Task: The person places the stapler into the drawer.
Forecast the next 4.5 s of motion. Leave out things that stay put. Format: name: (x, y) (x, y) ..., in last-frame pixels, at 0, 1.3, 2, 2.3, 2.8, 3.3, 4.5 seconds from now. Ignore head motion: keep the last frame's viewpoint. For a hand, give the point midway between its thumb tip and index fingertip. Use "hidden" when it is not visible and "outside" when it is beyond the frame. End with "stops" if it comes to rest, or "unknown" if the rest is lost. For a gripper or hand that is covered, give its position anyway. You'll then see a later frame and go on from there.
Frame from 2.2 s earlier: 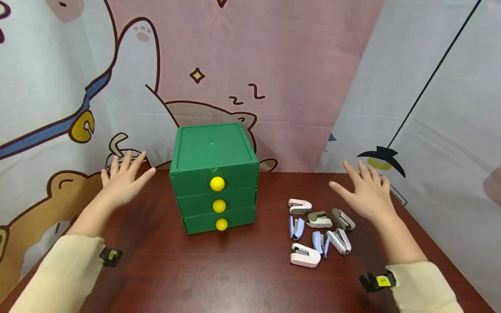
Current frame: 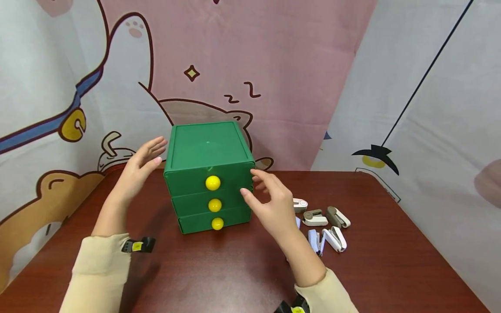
green drawer with yellow knob: (211, 177) (211, 176) (212, 186) (213, 193) (215, 203) (217, 208) (216, 208)
right hand: (252, 181) (216, 184) (219, 196) (221, 204) (223, 217) (225, 225) (276, 192)

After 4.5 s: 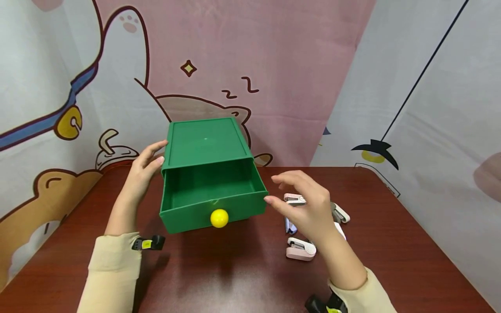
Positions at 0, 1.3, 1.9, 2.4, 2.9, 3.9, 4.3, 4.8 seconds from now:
pink and white stapler: (294, 200) (294, 200) (295, 201) (296, 201) (295, 194) (292, 173) (289, 164) (271, 166)
right hand: (275, 189) (302, 192) (299, 198) (300, 199) (299, 193) (294, 172) (292, 164) (272, 164)

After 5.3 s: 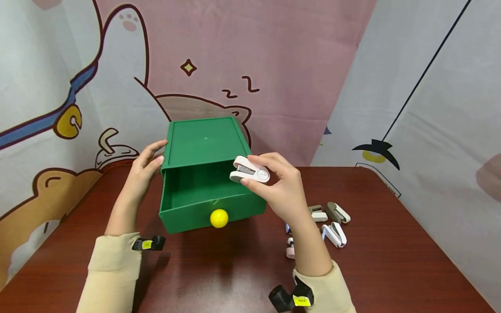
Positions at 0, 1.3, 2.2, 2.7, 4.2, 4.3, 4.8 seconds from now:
pink and white stapler: (250, 170) (239, 190) stops
right hand: (251, 170) (247, 175) (275, 174) (291, 181) (315, 208) (315, 209) (315, 212)

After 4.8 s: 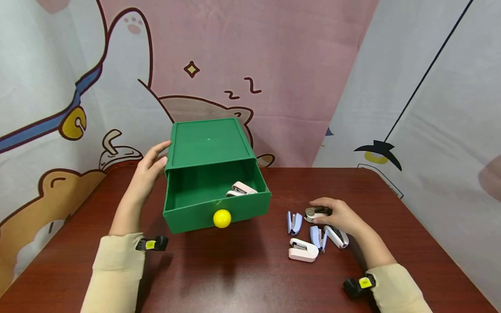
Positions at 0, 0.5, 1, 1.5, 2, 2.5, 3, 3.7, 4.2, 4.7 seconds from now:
brown and white stapler: (316, 214) (317, 214) (316, 212) (314, 205) (310, 192) (303, 184) (290, 177) (239, 170) (220, 173) (218, 187)
right hand: (317, 213) (315, 214) (315, 210) (312, 202) (308, 189) (302, 180) (287, 173) (234, 167) (214, 172) (214, 179)

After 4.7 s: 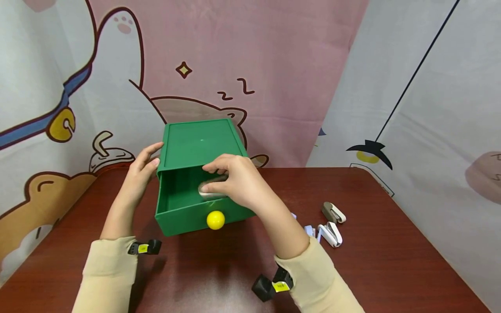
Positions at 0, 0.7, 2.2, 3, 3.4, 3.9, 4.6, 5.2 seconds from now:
brown and white stapler: (212, 188) (204, 198) stops
light blue stapler: (288, 223) (288, 223) (288, 223) (288, 223) (289, 222) (288, 222) (292, 205) (290, 186)
right hand: (207, 180) (222, 168) (288, 194) (292, 214) (290, 221) (290, 222) (293, 204) (292, 185)

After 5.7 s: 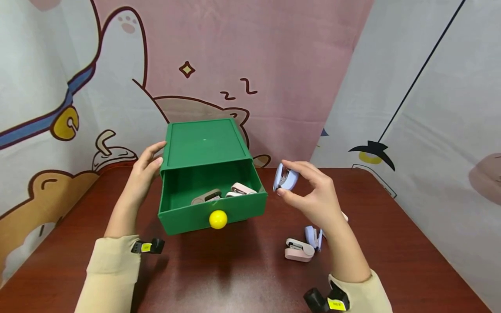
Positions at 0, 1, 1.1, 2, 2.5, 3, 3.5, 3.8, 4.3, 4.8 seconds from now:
light blue stapler: (286, 178) (218, 171) (213, 172) (186, 184) (179, 197) stops
right hand: (285, 178) (216, 170) (210, 172) (181, 184) (182, 179) (184, 173) (201, 182) (212, 193) (224, 215) (219, 225)

